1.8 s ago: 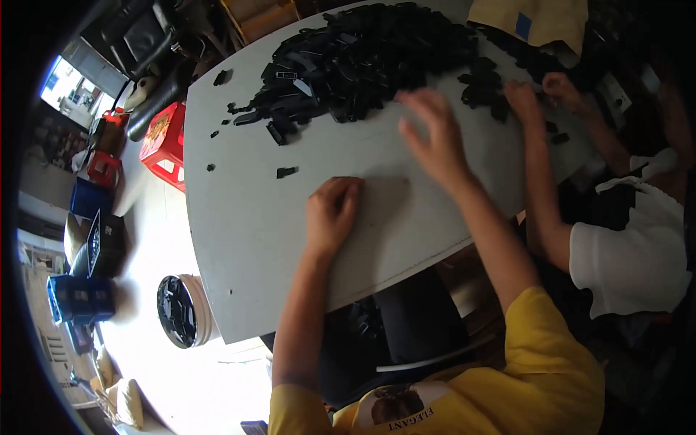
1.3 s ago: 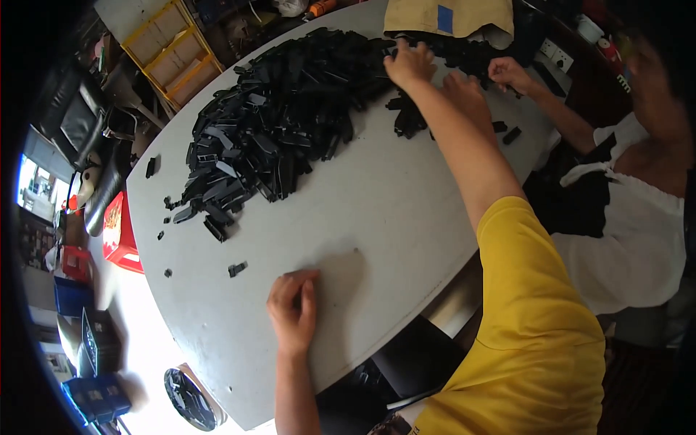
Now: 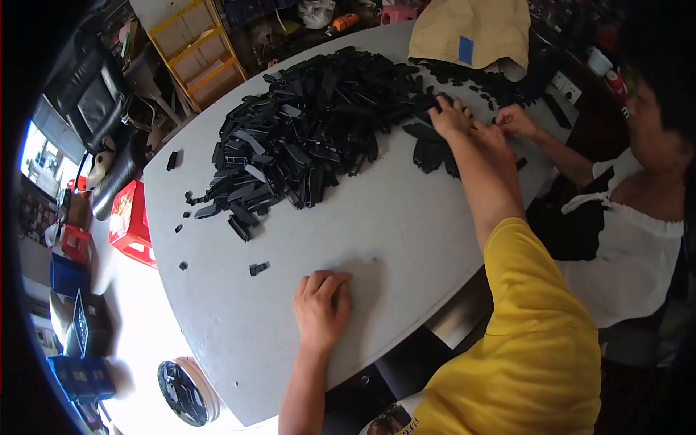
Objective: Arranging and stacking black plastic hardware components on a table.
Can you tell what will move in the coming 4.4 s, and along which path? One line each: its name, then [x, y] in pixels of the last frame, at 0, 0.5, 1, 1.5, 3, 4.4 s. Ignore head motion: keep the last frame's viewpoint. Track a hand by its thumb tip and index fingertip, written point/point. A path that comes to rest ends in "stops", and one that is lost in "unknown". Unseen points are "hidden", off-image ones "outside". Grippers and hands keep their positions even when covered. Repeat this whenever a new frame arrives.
bunch of black plastic parts: [433, 141] [407, 190] [328, 260] [249, 274] [251, 280] [251, 280]
black plastic housing: hidden hidden hidden hidden [308, 320] [334, 354]
left hand: [339, 288]/[345, 280] [375, 293]/[363, 255] [384, 292]/[328, 258] [321, 315]/[259, 286] [316, 326]/[316, 320] [339, 358]/[327, 348]
right hand: [431, 110]/[437, 97] [405, 153]/[411, 135] [334, 217]/[336, 190] [242, 227]/[232, 215] [371, 307]/[366, 303] [337, 345]/[338, 343]

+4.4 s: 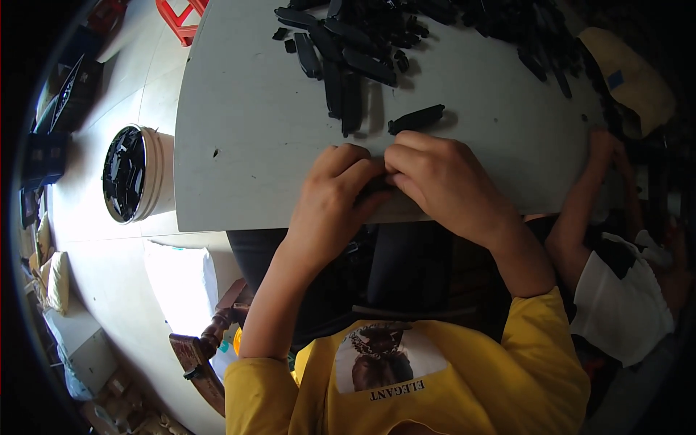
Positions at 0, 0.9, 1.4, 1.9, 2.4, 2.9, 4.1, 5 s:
black plastic housing: [375, 183] [388, 183] [395, 185] [393, 182] [391, 182] [390, 185] [401, 185] [398, 185]
black plastic housing: [416, 119] [414, 125] [398, 164] [395, 164] [390, 166] [386, 168] [399, 167] [396, 169]
small black plastic clip: hidden hidden hidden [413, 133] [400, 152] hidden hidden hidden
small black plastic clip: hidden hidden hidden hidden hidden hidden [423, 42] [397, 128]
left hand: [375, 192]/[377, 169] [378, 177]/[376, 157] [379, 181]/[388, 142] [381, 183]/[386, 147] [382, 185]/[384, 149] [382, 183]/[384, 147] [387, 188]/[388, 152] [380, 187]/[379, 122]
right hand: [394, 172]/[401, 168] [409, 132]/[407, 118] [410, 77]/[411, 82] [418, 140]/[424, 131] [412, 161]/[414, 155] [394, 143]/[396, 140] [418, 54]/[416, 42] [401, 126]/[398, 124]

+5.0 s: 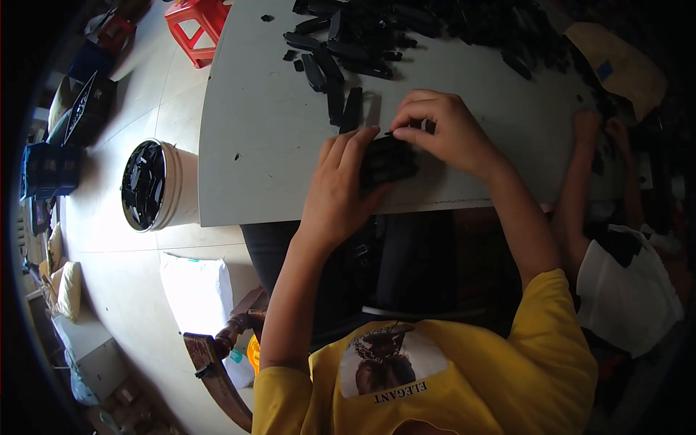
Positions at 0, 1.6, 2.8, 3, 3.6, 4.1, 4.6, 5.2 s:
black plastic housing: [352, 110] [390, 108] [381, 133] [381, 135] [377, 139] [381, 135] stops
black plastic housing: hidden hidden hidden hidden hidden hidden [379, 80] [387, 97]
left hand: [382, 186]/[376, 127] [391, 193]/[391, 156] [386, 187]/[366, 112] [385, 187]/[366, 113] [389, 188]/[363, 115] [384, 171]/[359, 105] [389, 177]/[368, 110] [389, 182]/[374, 113]
right hand: [397, 131]/[394, 129] [408, 110]/[395, 95] [389, 123]/[385, 118] [390, 122]/[390, 117] [384, 122]/[379, 121] [377, 109]/[375, 109] [387, 79]/[380, 63] [394, 98]/[388, 84]

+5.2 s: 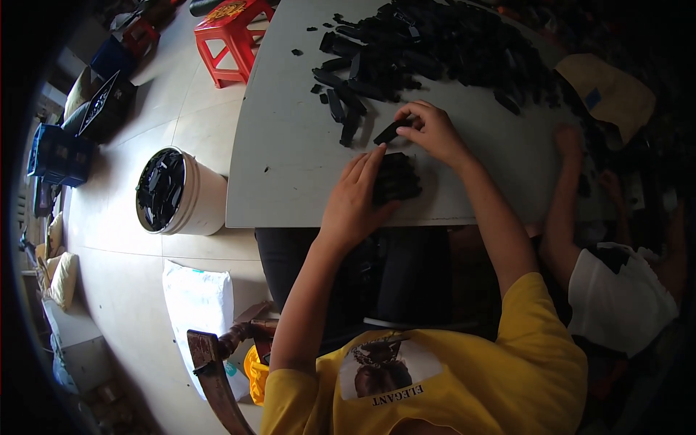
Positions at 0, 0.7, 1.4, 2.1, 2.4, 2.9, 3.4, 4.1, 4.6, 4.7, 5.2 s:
black plastic housing: [394, 130] [386, 148] [389, 147] [389, 145] [388, 146] [389, 146] [388, 147] [393, 150] [387, 145] stops
black plastic housing: [350, 127] [350, 127] [350, 127] [350, 127] [350, 127] [350, 127] [350, 127] [350, 127] [350, 127] [345, 122] [380, 119]
small black plastic clip: hidden [412, 87] [430, 114] [436, 122] [422, 125] [429, 130] [400, 144] hidden hidden hidden hidden
small black plastic clip: hidden hidden hidden hidden hidden hidden hidden hidden hidden [393, 99] [423, 116]
left hand: [393, 202]/[383, 143] [389, 202]/[381, 142] [389, 201]/[379, 140] [389, 200]/[379, 140] [390, 199]/[380, 139] [389, 199]/[379, 139] [390, 200]/[378, 138] [391, 205]/[381, 141] [354, 151]/[343, 123] [347, 137]/[340, 115] [368, 125]/[371, 108]
right hand: [399, 131]/[395, 120] [411, 90]/[407, 79] [426, 117]/[428, 108] [434, 124]/[430, 113] [431, 132]/[421, 119] [422, 131]/[422, 121] [399, 146]/[394, 139] [390, 146]/[398, 138] [402, 107]/[402, 101] [392, 101]/[395, 95] [429, 103]/[421, 97]

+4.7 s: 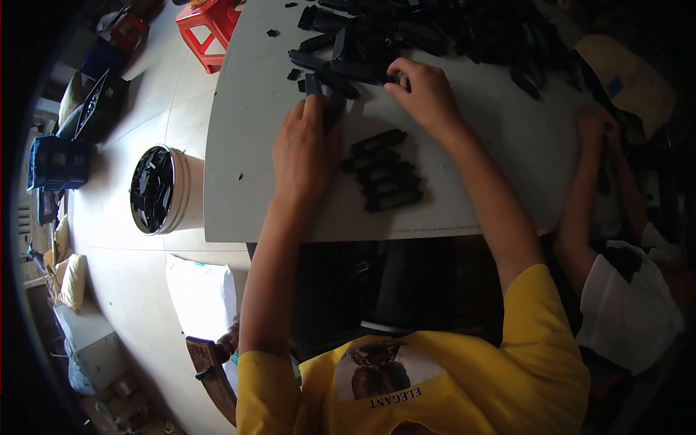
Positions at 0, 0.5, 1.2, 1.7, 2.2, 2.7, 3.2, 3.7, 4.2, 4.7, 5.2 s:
black plastic housing: [333, 112] [376, 105] [379, 116] [378, 118] [377, 125] [388, 134] stops
black plastic housing: [355, 72] [355, 72] [355, 72] [355, 72] [355, 72] [355, 72] [373, 96] [368, 93] [375, 100] [371, 101] [367, 102]
small black plastic clip: [393, 79] [429, 99] [406, 115] hidden hidden hidden hidden hidden hidden hidden hidden
small black plastic clip: hidden hidden hidden hidden hidden [416, 81] [416, 81] [418, 101] [393, 97] hidden hidden
left hand: [337, 129]/[326, 104] [361, 113]/[365, 92] [365, 127]/[371, 108] [368, 133]/[374, 114] [365, 138]/[370, 121] [372, 135]/[385, 115] [359, 99]/[379, 79] [371, 108]/[373, 87] [368, 114]/[380, 83] [375, 118]/[381, 71] [379, 118]/[378, 69]
right hand: [392, 82]/[394, 74] [435, 84]/[426, 76] [402, 113]/[402, 111] [393, 114]/[397, 111] [396, 119]/[399, 115] [435, 72]/[433, 75] [430, 89]/[417, 79] [422, 108]/[413, 96] [403, 103]/[396, 89] [396, 105]/[398, 101] [393, 104]/[396, 98]

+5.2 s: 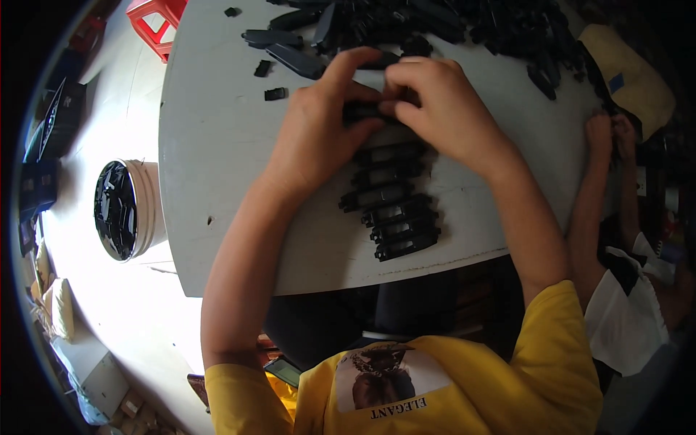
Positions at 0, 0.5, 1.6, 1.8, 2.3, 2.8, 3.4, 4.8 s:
black plastic housing: [370, 111] [387, 123] [370, 131] stops
black plastic housing: [378, 60] [378, 96] [372, 97] [370, 97] [358, 100] [338, 101] [349, 99] [380, 112]
black plastic housing: [296, 60] [296, 60] [296, 60] [296, 60] [296, 60] [296, 60] [296, 60] [355, 78]
small black plastic clip: hidden hidden [398, 75] [388, 93] hidden hidden hidden hidden
left hand: [376, 122]/[379, 58] [364, 88]/[371, 68] [345, 111]/[355, 70] [345, 113]/[357, 71] [339, 111]/[352, 70] [318, 109]/[333, 69] [349, 110]/[355, 71] [333, 93]/[341, 69]
right hand: [394, 102]/[397, 94] [398, 93]/[395, 78] [401, 84]/[406, 70] [389, 98]/[391, 83] [381, 107]/[382, 91] [359, 109]/[363, 102] [380, 101]/[376, 100] [408, 73]/[411, 54]

